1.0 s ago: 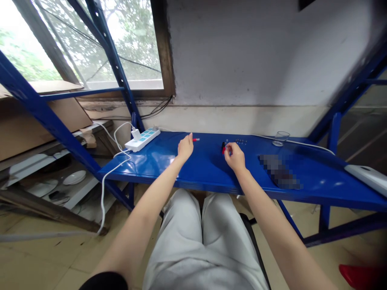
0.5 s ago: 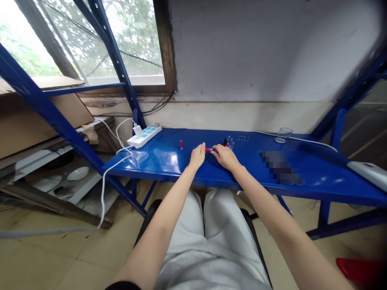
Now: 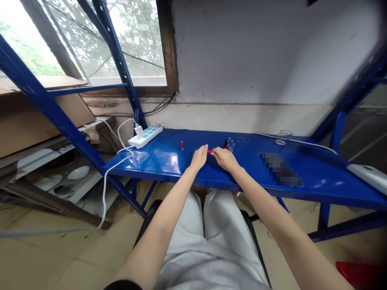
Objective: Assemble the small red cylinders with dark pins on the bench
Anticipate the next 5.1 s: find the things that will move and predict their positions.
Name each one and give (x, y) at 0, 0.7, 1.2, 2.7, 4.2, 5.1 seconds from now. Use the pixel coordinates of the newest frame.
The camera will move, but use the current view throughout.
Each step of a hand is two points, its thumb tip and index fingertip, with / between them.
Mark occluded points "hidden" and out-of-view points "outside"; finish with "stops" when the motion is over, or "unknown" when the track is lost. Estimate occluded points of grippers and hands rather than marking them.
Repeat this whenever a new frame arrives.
small red cylinder: (210, 151) (209, 150) (206, 146) (229, 149) stops
right hand: (212, 154)/(212, 153) (214, 154)/(210, 149) (215, 152)/(213, 151) (228, 153)/(230, 155) (232, 154)/(232, 154) (231, 154)/(233, 154)

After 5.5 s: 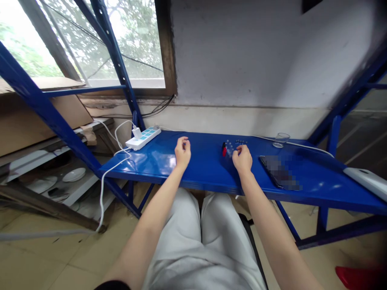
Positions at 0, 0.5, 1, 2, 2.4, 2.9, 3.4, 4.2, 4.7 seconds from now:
small red cylinder: (180, 147) (180, 147) (188, 150) (206, 155) (207, 156) (207, 154) (204, 152) (208, 156) (208, 158)
left hand: (188, 141)/(188, 138) (181, 141)/(180, 135) (184, 146)/(182, 146) (205, 153)/(207, 153) (206, 155)/(207, 153) (205, 154)/(206, 153) (202, 150)/(201, 149) (208, 156)/(206, 154) (207, 157)/(206, 157)
right hand: (237, 152)/(237, 148) (225, 153)/(224, 149) (219, 156)/(216, 152) (213, 156)/(212, 152) (212, 157)/(211, 155) (211, 158)/(209, 152) (212, 157)/(210, 153) (211, 159)/(208, 156) (210, 160)/(207, 158)

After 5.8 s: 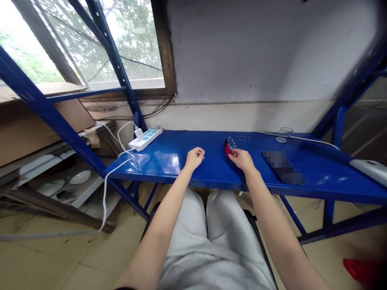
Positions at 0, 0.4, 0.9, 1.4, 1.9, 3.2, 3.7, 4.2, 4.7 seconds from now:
small red cylinder: (229, 151) (228, 152) (228, 152) (228, 152) (228, 152) (224, 151) (221, 150) (218, 148) (216, 148)
left hand: (204, 152)/(204, 154) (204, 152)/(205, 154) (204, 152)/(205, 154) (224, 154)/(228, 143) (227, 155)/(230, 150) (221, 150)/(223, 148) (218, 148)/(219, 148) (221, 150)/(220, 151) (219, 152)/(218, 153)
right hand: (229, 155)/(233, 157) (228, 155)/(230, 157) (230, 155)/(234, 157) (231, 155)/(235, 157) (231, 155)/(235, 157) (225, 156)/(227, 157) (221, 153)/(222, 151) (220, 153)/(220, 147) (219, 155)/(219, 146)

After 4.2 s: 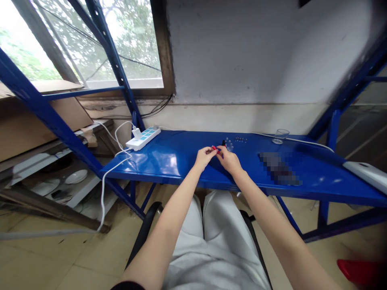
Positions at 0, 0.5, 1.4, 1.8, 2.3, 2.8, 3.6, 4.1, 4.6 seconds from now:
small red cylinder: (215, 148) (213, 149) (179, 145) stops
left hand: (218, 151)/(217, 152) (215, 153)/(215, 154) (181, 150)/(179, 150) (196, 147)/(198, 142) (221, 155)/(227, 145) (220, 152)/(220, 152) (214, 150)/(214, 150) stops
right hand: (217, 153)/(217, 148) (216, 155)/(215, 146) (220, 151)/(220, 146) (240, 149)/(240, 144) (231, 155)/(232, 155) (229, 154)/(231, 155) (227, 154)/(227, 155) stops

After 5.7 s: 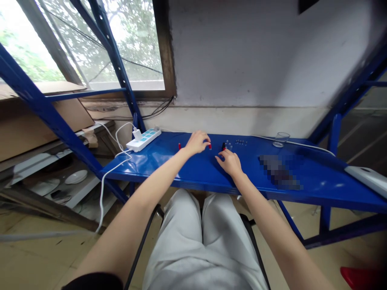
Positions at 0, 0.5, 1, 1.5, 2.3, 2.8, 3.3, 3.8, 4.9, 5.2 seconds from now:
small red cylinder: (210, 147) (185, 148) stops
small red cylinder: (224, 149) (224, 149) (224, 149) (224, 149) (224, 149) (224, 149) (224, 150) (222, 152) (216, 152) (216, 152)
left hand: (209, 144)/(209, 144) (185, 145)/(185, 145) (184, 144)/(184, 145) (184, 144)/(184, 145) (186, 143)/(185, 141) (210, 154)/(214, 148) (222, 156)/(225, 144) (222, 153)/(223, 151) (212, 153)/(212, 152) (212, 153)/(213, 152)
right hand: (218, 156)/(219, 156) (217, 156)/(219, 160) (217, 156)/(220, 160) (217, 157)/(220, 161) (225, 151)/(226, 159) (244, 143)/(240, 145) (234, 156)/(232, 154) (230, 155)/(231, 155) (226, 155)/(227, 157) (224, 156)/(225, 157)

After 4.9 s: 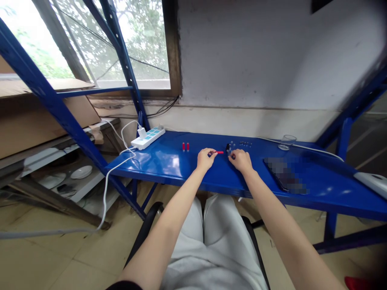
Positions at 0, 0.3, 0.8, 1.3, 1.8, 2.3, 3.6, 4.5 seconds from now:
small red cylinder: (220, 152) (221, 153) (222, 152) (224, 155) (224, 156) (210, 144) (192, 147) (192, 147)
left hand: (216, 153)/(217, 152) (217, 153)/(217, 152) (219, 153)/(221, 149) (221, 156)/(223, 153) (222, 156)/(223, 156) (209, 141)/(210, 142) (191, 142)/(192, 143) (194, 144)/(198, 138)
right hand: (230, 156)/(231, 158) (228, 157)/(229, 158) (228, 157)/(229, 158) (225, 156)/(227, 158) stops

